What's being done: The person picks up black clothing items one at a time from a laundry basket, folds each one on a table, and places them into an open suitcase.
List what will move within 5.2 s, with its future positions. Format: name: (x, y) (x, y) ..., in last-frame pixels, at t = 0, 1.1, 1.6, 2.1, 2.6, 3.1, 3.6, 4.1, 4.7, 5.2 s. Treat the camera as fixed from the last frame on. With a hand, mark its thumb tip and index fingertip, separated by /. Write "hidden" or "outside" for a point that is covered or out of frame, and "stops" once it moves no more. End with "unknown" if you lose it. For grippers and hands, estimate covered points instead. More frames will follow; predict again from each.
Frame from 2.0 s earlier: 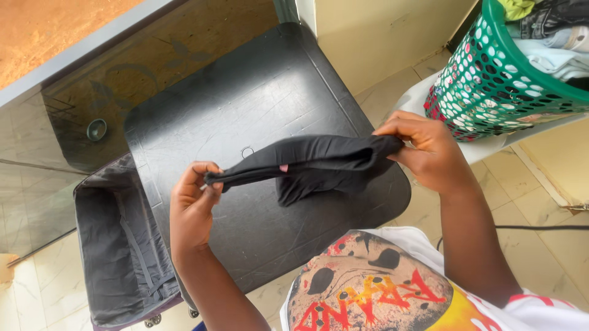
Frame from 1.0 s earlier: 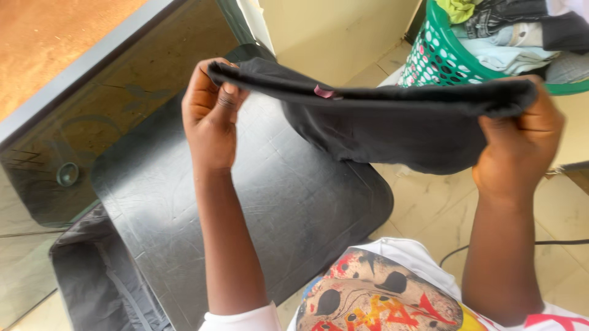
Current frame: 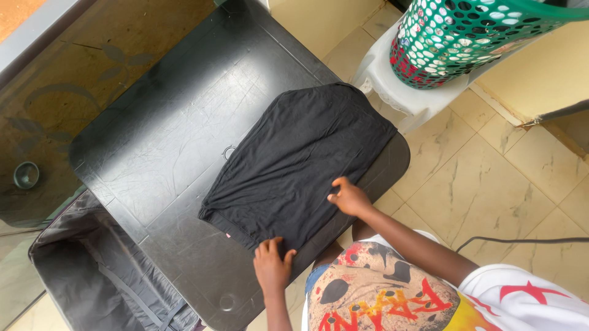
black garment with pink tag: (294, 165) (285, 180) (283, 181) (283, 186) (301, 183) (296, 189) (282, 204) (282, 204) (305, 174) (310, 161)
right hand: (328, 196)/(335, 181) (329, 179)/(338, 179) (328, 173)/(332, 172) (329, 167)/(325, 166) (377, 146)/(387, 133) (337, 124)/(348, 102) (325, 158)/(318, 156) (337, 149)/(333, 141) (358, 155)/(364, 140) (387, 147)/(388, 142)

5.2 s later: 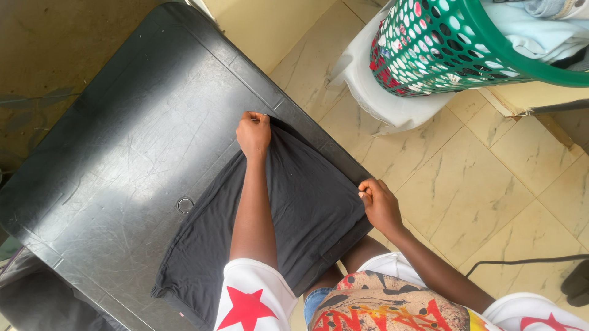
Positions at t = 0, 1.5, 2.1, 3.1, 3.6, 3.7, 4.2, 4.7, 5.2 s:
black garment with pink tag: (281, 216) (281, 202) (297, 227) (299, 234) (303, 236) (305, 234) (323, 221) (316, 222) (312, 223)
left hand: (264, 116)/(261, 120) (180, 253)/(175, 251) (234, 327)/(233, 321) (268, 259)/(248, 246) (222, 276)/(200, 278) (220, 286)/(203, 296) (248, 293)/(243, 296) (248, 300)/(249, 293) (238, 303)/(245, 296)
right hand: (361, 194)/(362, 189) (304, 81)/(303, 79) (383, 162)/(382, 158) (306, 205)/(307, 174) (325, 157)/(343, 128) (332, 158)/(354, 130) (278, 263)/(269, 238) (251, 304)/(245, 297) outside/(248, 326)

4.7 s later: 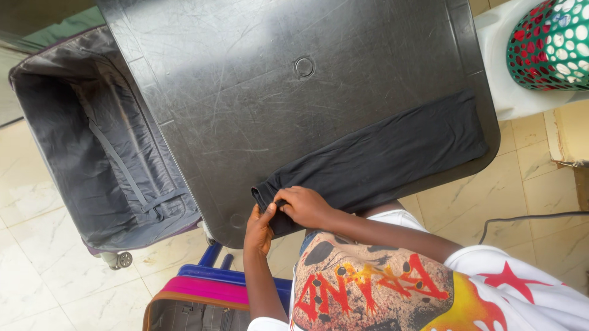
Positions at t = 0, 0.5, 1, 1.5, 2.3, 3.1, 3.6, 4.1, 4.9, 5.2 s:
black garment with pink tag: (373, 161) (365, 161) (352, 162) (353, 165) (406, 153) (374, 146) (368, 152) (367, 152) (379, 149) (386, 150)
left hand: (271, 205)/(270, 199) (258, 203)/(264, 201) (254, 190)/(244, 197) (246, 197)/(245, 202) (363, 175)/(350, 161) (326, 158)/(309, 160) (330, 179)/(314, 168) (315, 141)/(298, 125) (318, 141)/(303, 144) (321, 143)/(313, 140)
right hand: (281, 207)/(277, 199) (282, 239)/(268, 226) (380, 128)/(405, 102) (406, 117)/(433, 93) (447, 143)/(443, 124) (426, 139)/(437, 117) (411, 144)/(424, 118) (371, 163)/(384, 136) (335, 203)/(336, 190) (346, 205)/(346, 186)

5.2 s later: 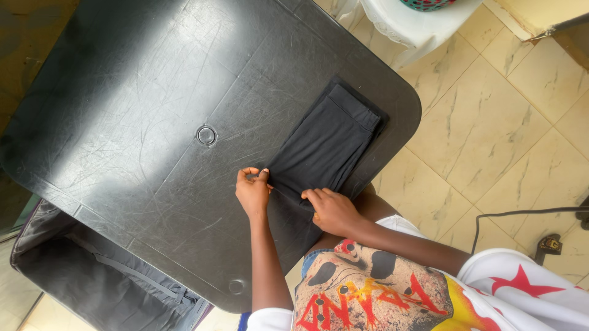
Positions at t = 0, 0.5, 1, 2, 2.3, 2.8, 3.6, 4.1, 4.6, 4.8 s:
black garment with pink tag: (325, 145) (348, 145) (350, 144) (342, 139) (331, 162) (283, 257) outside outside outside outside
left hand: (266, 170)/(260, 171) (308, 138)/(305, 125) (327, 103)/(315, 95) (325, 124)/(302, 120) (311, 159)/(301, 151) (256, 253)/(257, 249) outside outside outside outside
right hand: (317, 211)/(306, 196) (370, 173)/(355, 156) (370, 154)/(383, 133) (352, 148)/(367, 138) (347, 159)/(351, 143) (295, 210)/(290, 194) outside outside outside outside

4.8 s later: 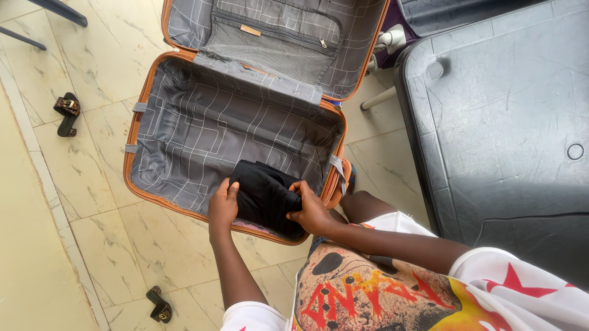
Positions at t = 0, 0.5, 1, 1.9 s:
black garment with pink tag: (265, 195) (264, 191) (258, 195) (324, 218)
left hand: (237, 182)/(236, 185) (247, 182)/(242, 166) (246, 172)/(242, 157) (429, 200)/(429, 181)
right hand: (288, 217)/(293, 191) (275, 226)/(257, 201) (281, 219)/(262, 191) (418, 205)/(444, 178)

